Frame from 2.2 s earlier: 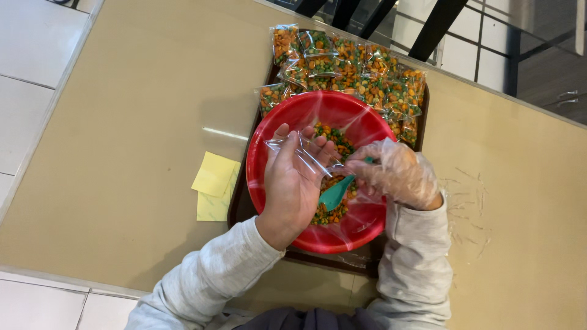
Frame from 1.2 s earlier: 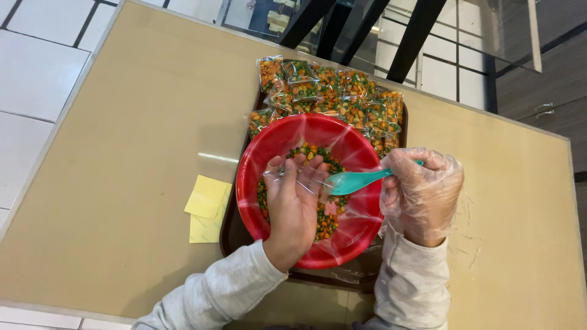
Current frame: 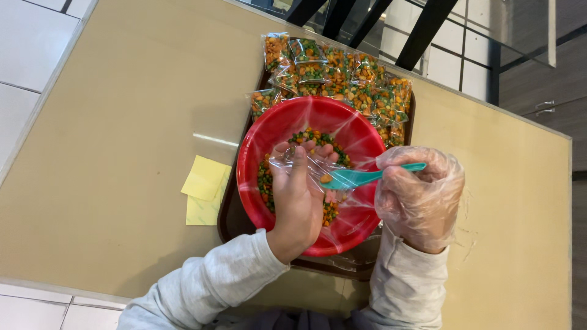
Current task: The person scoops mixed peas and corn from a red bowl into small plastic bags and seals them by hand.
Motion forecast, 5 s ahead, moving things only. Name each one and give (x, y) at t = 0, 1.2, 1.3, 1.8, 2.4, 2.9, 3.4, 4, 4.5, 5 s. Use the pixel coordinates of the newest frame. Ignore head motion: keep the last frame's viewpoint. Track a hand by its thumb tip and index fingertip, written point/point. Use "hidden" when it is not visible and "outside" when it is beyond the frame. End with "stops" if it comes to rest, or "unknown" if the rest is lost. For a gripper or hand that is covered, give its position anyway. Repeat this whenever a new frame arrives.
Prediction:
teal plastic spoon: (367, 176) (341, 170) (340, 170) (382, 166) (391, 165) (397, 157) (411, 167) (440, 153) (337, 172) (363, 160)
small clear plastic bag: (307, 169) (294, 151) (294, 151) (305, 154) (316, 160) (353, 158) (365, 169) (342, 166) (321, 193) (311, 172)
left hand: (297, 148)/(288, 146) (279, 141)/(267, 132) (279, 141)/(266, 132) (291, 144)/(276, 132) (311, 152)/(296, 138) (327, 155)/(321, 143) (364, 196)/(362, 149) (342, 173)/(332, 163) (319, 188)/(308, 180) (302, 166)/(297, 159)
right hand: (386, 156)/(392, 160) (347, 158)/(340, 165) (350, 152)/(341, 160) (409, 145)/(397, 154) (426, 146)/(411, 159) (430, 149)/(418, 151) (455, 160)/(434, 172) (477, 167)/(461, 155) (338, 160)/(337, 167) (380, 133)/(373, 147)

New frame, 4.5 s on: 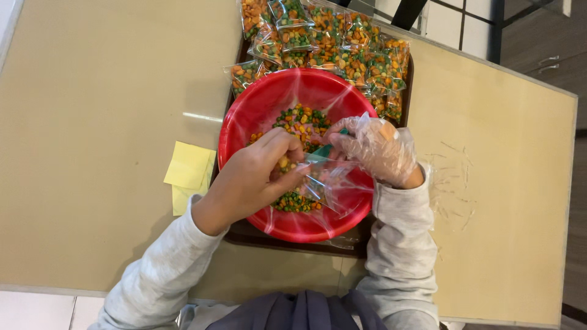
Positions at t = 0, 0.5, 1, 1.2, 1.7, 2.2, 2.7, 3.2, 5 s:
teal plastic spoon: (327, 148) (354, 135) (373, 149) (357, 156) (348, 134) (333, 145) (336, 138) (316, 146) (319, 153)
small clear plastic bag: (310, 174) (297, 152) (318, 156) (317, 155) (306, 152) (305, 153) (303, 154) stops
left hand: (307, 169)/(295, 162) (287, 146)/(281, 138) (304, 162)/(299, 142) (310, 163)/(304, 143) (302, 154)/(291, 146) (299, 154)/(291, 143) stops
right hand: (328, 136)/(328, 143) (373, 103)/(365, 120) (410, 129)/(394, 142) (389, 157)/(381, 160) (362, 127)/(358, 127) (348, 122)/(341, 125) (359, 114)/(350, 118) (335, 128)/(326, 127) (368, 135)/(340, 128)

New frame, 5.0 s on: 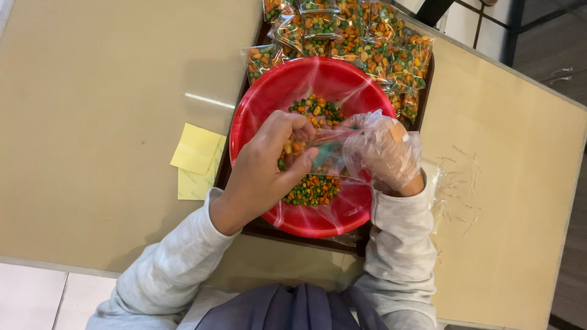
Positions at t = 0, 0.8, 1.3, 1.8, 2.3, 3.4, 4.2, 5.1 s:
teal plastic spoon: (330, 148) (410, 144) (391, 162) (355, 151) (358, 144) (428, 157) (359, 180) (360, 138)
small clear plastic bag: (319, 152) (325, 150) (311, 170) (300, 155) (260, 147) (305, 174) (328, 186) (303, 143)
left hand: (313, 150)/(308, 137) (315, 154)/(310, 133) (312, 169)/(308, 155) (284, 168)/(286, 148) (261, 161)/(261, 125) (305, 189)/(308, 150) (323, 214)/(333, 161) (301, 176)/(305, 142)
right hand: (382, 135)/(353, 125) (459, 127)/(442, 143) (434, 174)/(424, 170) (390, 153)/(381, 150) (370, 138)/(369, 132) (479, 140)/(464, 157) (391, 177)/(378, 175) (377, 127)/(369, 129)

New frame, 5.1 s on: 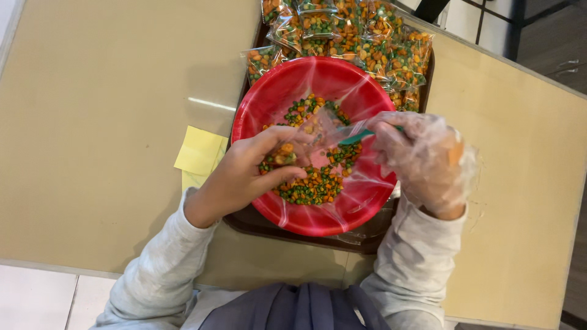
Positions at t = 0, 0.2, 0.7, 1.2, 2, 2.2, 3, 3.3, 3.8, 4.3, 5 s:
teal plastic spoon: (361, 136) (334, 134) (325, 150) (401, 130) (433, 151) (368, 135) (333, 139) (391, 126) (392, 179) (410, 133) (332, 152)
small clear plastic bag: (305, 142) (301, 143) (299, 144) (321, 167) (319, 168) (311, 163) (316, 161) (324, 170) (327, 185) (318, 168) (319, 167)
left hand: (303, 175)/(306, 140) (300, 171)/(305, 141) (298, 170)/(300, 142) (311, 188)/(315, 159) (310, 187)/(317, 157) (308, 183)/(314, 158) (310, 180)/(313, 157) (309, 190)/(317, 167) (312, 201)/(317, 178) (308, 188)/(311, 174) (307, 183)/(312, 171)
right hand: (378, 125)/(370, 126) (351, 128)/(343, 124) (344, 124)/(337, 131) (444, 105)/(427, 117) (489, 161)/(464, 160) (388, 127)/(379, 131) (354, 122)/(346, 122) (422, 100)/(410, 111) (438, 180)/(428, 175) (446, 130)/(432, 134) (341, 138)/(339, 135)

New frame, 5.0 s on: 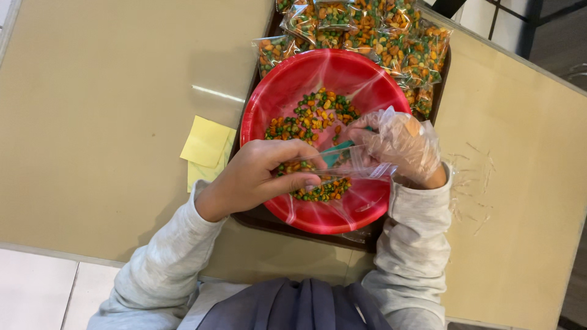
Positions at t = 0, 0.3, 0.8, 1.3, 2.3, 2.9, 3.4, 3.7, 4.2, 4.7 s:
teal plastic spoon: (341, 148) (362, 137) (417, 162) (461, 147) (339, 154) (385, 135) (412, 172) (418, 169) (347, 163) (339, 161)
right hand: (352, 135)/(349, 131) (388, 115)/(380, 119) (471, 143)/(457, 155) (506, 169)/(491, 159) (342, 148)/(339, 136) (411, 114)/(401, 122) (467, 159)/(455, 173) (468, 188)/(466, 178) (366, 167)/(364, 156) (341, 161)/(338, 139)

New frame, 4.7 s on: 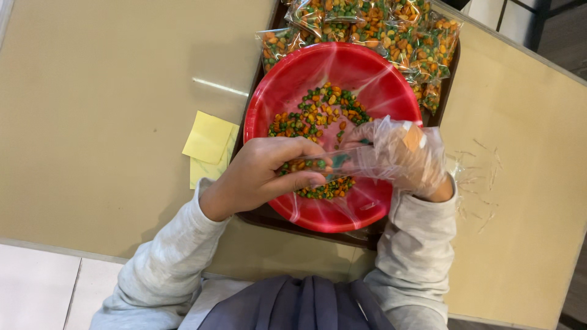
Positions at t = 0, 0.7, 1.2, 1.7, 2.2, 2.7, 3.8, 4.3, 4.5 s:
teal plastic spoon: (343, 158) (416, 125) (409, 166) (388, 146) (346, 148) (342, 151) (408, 172) (473, 141) (389, 134)
small clear plastic bag: (330, 164) (336, 168) (334, 167) (321, 158) (324, 158) (324, 158) (338, 176) (335, 168) (327, 164)
left hand: (324, 180)/(328, 163) (319, 189)/(325, 163) (324, 188)/(331, 157) (320, 180)/(330, 159) (313, 178)/(322, 164) (313, 179)/(322, 163) (325, 196)/(324, 177) (323, 190)/(324, 169) (319, 186)/(321, 167)
right hand: (345, 158)/(343, 135) (452, 105)/(441, 111) (448, 200)/(439, 172) (409, 147)/(406, 134) (349, 149)/(350, 126) (355, 141)/(355, 127) (446, 174)/(441, 170) (504, 155)/(492, 161) (395, 136)/(397, 128)

